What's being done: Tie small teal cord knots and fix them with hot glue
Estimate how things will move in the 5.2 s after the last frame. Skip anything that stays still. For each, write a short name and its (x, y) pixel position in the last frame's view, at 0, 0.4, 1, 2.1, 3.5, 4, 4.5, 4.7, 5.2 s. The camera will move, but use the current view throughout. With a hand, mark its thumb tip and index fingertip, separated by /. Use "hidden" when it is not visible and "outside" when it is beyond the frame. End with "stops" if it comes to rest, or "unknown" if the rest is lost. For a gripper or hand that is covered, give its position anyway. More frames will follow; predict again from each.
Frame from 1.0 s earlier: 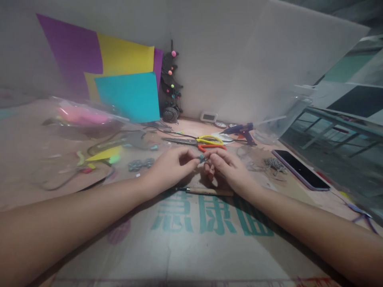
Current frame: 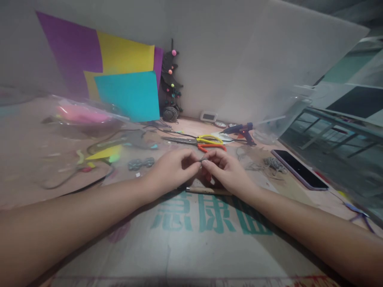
right hand: (201, 162)/(204, 163) (202, 163)/(204, 165) (205, 159)/(206, 160) (201, 160)/(204, 165) (205, 158)/(201, 159) (224, 139)/(227, 145) (217, 144)/(215, 147) (213, 148)/(217, 152) (211, 153)/(209, 157)

